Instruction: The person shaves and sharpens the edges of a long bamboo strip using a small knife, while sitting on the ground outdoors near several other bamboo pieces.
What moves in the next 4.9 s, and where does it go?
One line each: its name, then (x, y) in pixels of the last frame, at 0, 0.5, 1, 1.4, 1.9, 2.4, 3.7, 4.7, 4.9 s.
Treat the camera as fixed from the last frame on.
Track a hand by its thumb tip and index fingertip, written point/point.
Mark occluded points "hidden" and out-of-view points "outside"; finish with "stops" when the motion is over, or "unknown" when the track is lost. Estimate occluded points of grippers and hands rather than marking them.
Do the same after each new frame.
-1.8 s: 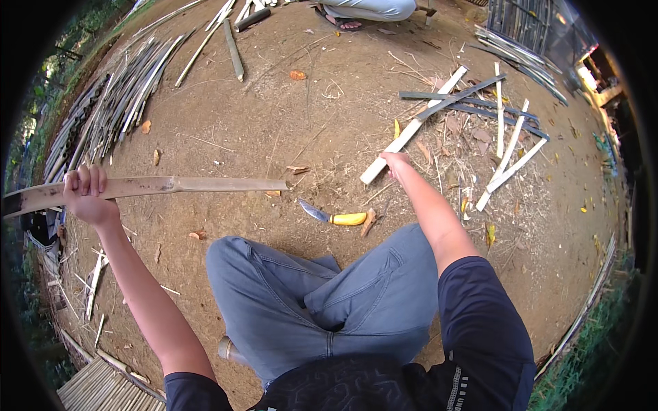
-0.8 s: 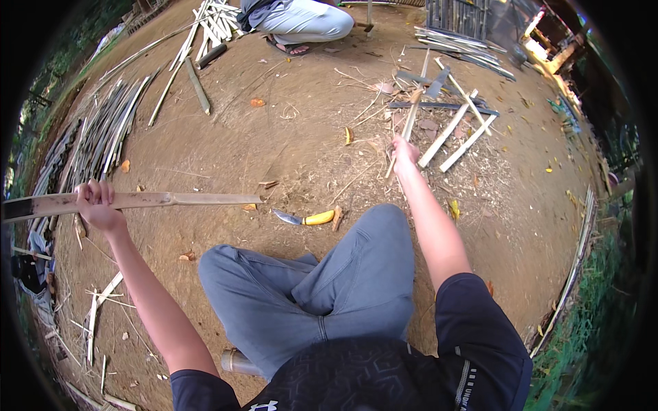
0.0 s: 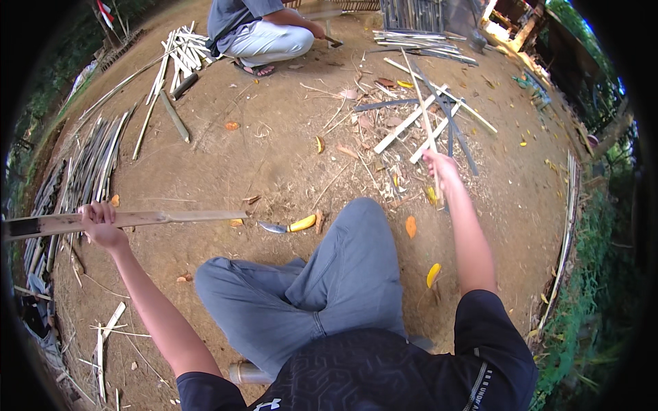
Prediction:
long bamboo strip with dark skin: (132, 219) (123, 225) (120, 231) (119, 241) (116, 238) (114, 248) (128, 207) (135, 257) (137, 253)
pale flat bamboo slat: (427, 123) (407, 138) (348, 136) (259, 139) (191, 145) (178, 201) stops
small knife with yellow handle: (288, 228) (288, 228) (288, 228) (288, 228) (288, 228) (288, 228) (297, 205) (274, 220) (275, 220)
left hand: (84, 207)/(93, 218) (86, 212)/(97, 222) (87, 222)/(95, 227) (89, 233)/(97, 239) (94, 227)/(102, 234) (92, 229)/(102, 236) (96, 188)/(103, 204) (97, 261)/(104, 266) unknown
right hand: (423, 153)/(424, 155) (413, 189)/(424, 184) (400, 195)/(402, 178) (312, 175)/(311, 160) (180, 162)/(185, 164) (175, 194)/(182, 196) (293, 206)/(300, 206) (277, 233)/(278, 233) (279, 232)/(280, 232)

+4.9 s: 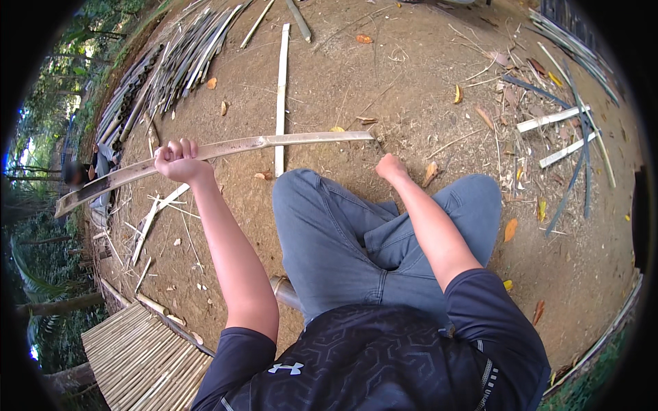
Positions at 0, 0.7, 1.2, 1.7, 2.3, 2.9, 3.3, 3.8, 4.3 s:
long bamboo strip with dark skin: (213, 147) (226, 135) (239, 110) (254, 88) (248, 96) (253, 141) (244, 140) (251, 125) (256, 125)
small knife with yellow handle: (383, 152) (378, 152) (382, 141) (372, 133) (396, 148) (406, 166) (346, 175) (336, 170) (343, 170)
right hand: (382, 165)/(383, 166) (384, 150)/(388, 155) (381, 141)/(385, 152) (375, 139)/(379, 154) (396, 149)/(394, 158) (410, 154)/(408, 159) (364, 157)/(370, 172) (361, 145)/(371, 163) (369, 145)/(378, 163)

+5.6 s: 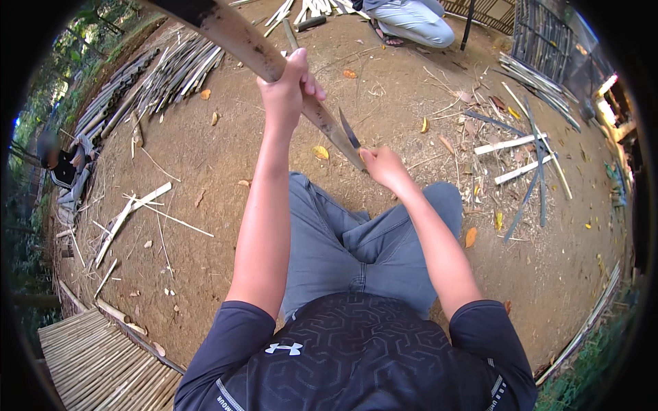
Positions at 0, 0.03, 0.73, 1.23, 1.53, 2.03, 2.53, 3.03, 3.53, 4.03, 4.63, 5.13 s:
long bamboo strip with dark skin: (300, 98) (304, 99) (308, 96) (301, 95) (273, 97) (255, 115) (281, 94) (303, 88) (275, 99) (274, 101) (288, 101) (297, 98)
small knife with yellow handle: (358, 147) (357, 145) (367, 156) (362, 150) (353, 148) (348, 159) (372, 164) (366, 158) (353, 159) (364, 168) (365, 156) (355, 138)
left hand: (303, 49)/(302, 74) (307, 49)/(305, 75) (308, 46)/(307, 69) (295, 46)/(295, 69) (258, 56)/(260, 76) (220, 76)/(227, 94) (245, 51)/(249, 73) (273, 37)/(273, 62) (246, 48)/(251, 71) (244, 53)/(249, 75) (262, 54)/(266, 77) (287, 52)/(286, 77)
right hand: (365, 153)/(370, 163) (364, 151)/(368, 161) (369, 156)/(375, 172) (364, 153)/(369, 167) (358, 151)/(364, 161) (356, 166)/(361, 173) (366, 166)/(370, 177) (366, 162)/(365, 168) (363, 164)/(365, 170) (371, 173)/(375, 178) (367, 161)/(368, 168) (360, 141)/(363, 150)

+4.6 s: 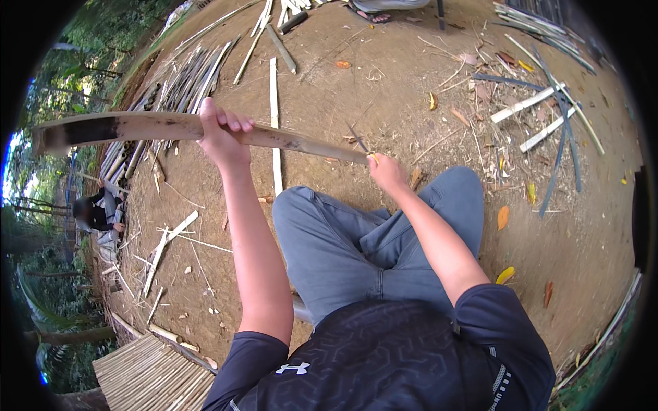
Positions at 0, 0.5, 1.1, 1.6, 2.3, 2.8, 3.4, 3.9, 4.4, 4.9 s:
long bamboo strip with dark skin: (250, 135) (253, 133) (262, 132) (270, 134) (271, 131) (268, 135) (257, 132) (242, 137) (228, 147) (228, 143)
small knife with yellow handle: (368, 153) (339, 145) (339, 145) (342, 141) (354, 149) (354, 147) (347, 145) (349, 146) (344, 151) (368, 155)
left hand: (207, 100)/(220, 119) (224, 91)/(235, 116) (242, 80)/(250, 107) (255, 78)/(263, 102) (253, 74)/(264, 99) (248, 76)/(256, 102) (230, 84)/(241, 105) (216, 94)/(227, 114) (195, 119)/(209, 131) (196, 116)/(210, 130)
right hand: (371, 158)/(375, 164) (344, 147)/(353, 154) (344, 150)/(355, 156) (347, 145)/(359, 153) (359, 149)/(372, 165) (361, 154)/(372, 166) (351, 150)/(361, 158) (355, 151)/(364, 158) (343, 151)/(353, 156) (365, 157)/(374, 160)

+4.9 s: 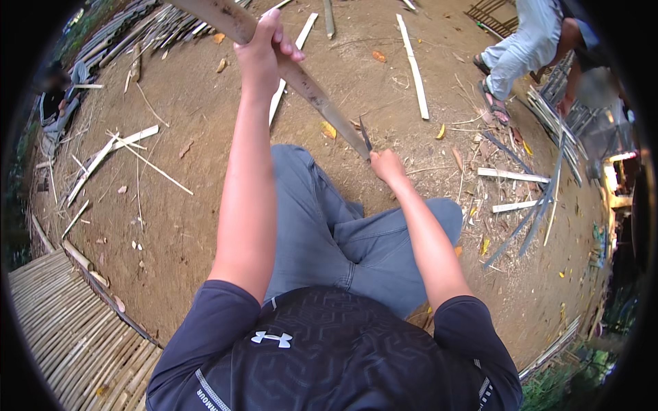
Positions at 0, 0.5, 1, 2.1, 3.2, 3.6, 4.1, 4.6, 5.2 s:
long bamboo strip with dark skin: (284, 67) (287, 71) (283, 75) (296, 94) (300, 99) (319, 96) (321, 88) (308, 87) (295, 89)
small knife with yellow handle: (370, 150) (370, 154) (365, 151) (390, 168) (394, 163) (383, 145) (366, 142) (364, 142) (350, 133)
left hand: (272, 16)/(271, 41) (277, 18)/(276, 42) (276, 17)/(275, 42) (268, 38)/(266, 64) (262, 72)/(286, 78) (292, 59)/(301, 68) (299, 46)/(299, 54) (279, 51)/(283, 60) (258, 53)/(264, 61)
right hand: (367, 151)/(371, 157) (371, 157)/(373, 164) (372, 158)/(377, 165) (387, 170)/(392, 174) (393, 169)/(394, 173) (386, 153)/(382, 169) (369, 153)/(368, 163) (366, 151)/(369, 159) (356, 148)/(361, 155)

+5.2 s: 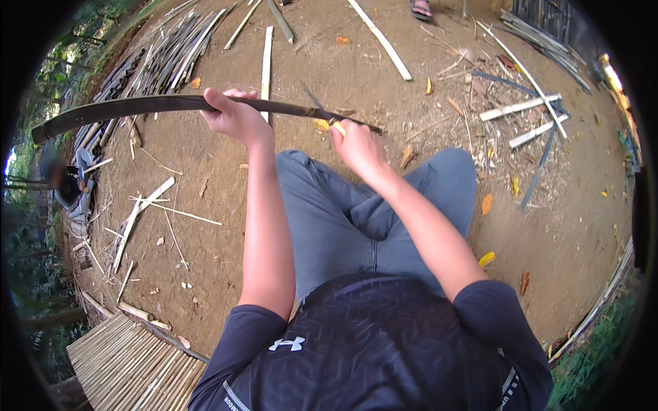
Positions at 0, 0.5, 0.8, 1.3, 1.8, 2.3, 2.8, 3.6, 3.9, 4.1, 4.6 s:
long bamboo strip with dark skin: (252, 104) (247, 106) (250, 100) (245, 103) (244, 110) (246, 109) (245, 109) (229, 121) (228, 133) (230, 126) (242, 110)
small knife with yellow handle: (330, 119) (344, 124) (364, 127) (365, 129) (366, 136) (368, 137) (385, 142) (385, 142) (386, 143) (369, 141) (369, 133)
left hand: (205, 91)/(219, 92) (199, 96)/(216, 98) (195, 95)/(213, 100) (185, 97)/(209, 100) (182, 106)/(214, 108) (184, 103)/(215, 106) (182, 106)/(214, 106) (176, 123)/(200, 118) (179, 134)/(192, 128) (182, 120)/(191, 124) (194, 93)/(196, 99)
right hand: (340, 131)/(350, 135) (349, 131)/(357, 138) (357, 133)/(363, 139) (359, 134)/(365, 139) (363, 141)/(370, 145) (374, 143)/(377, 148) (384, 150)/(383, 152) (387, 151)/(385, 153) (383, 147)/(386, 151) (370, 146)/(376, 151) (367, 137)/(372, 141)

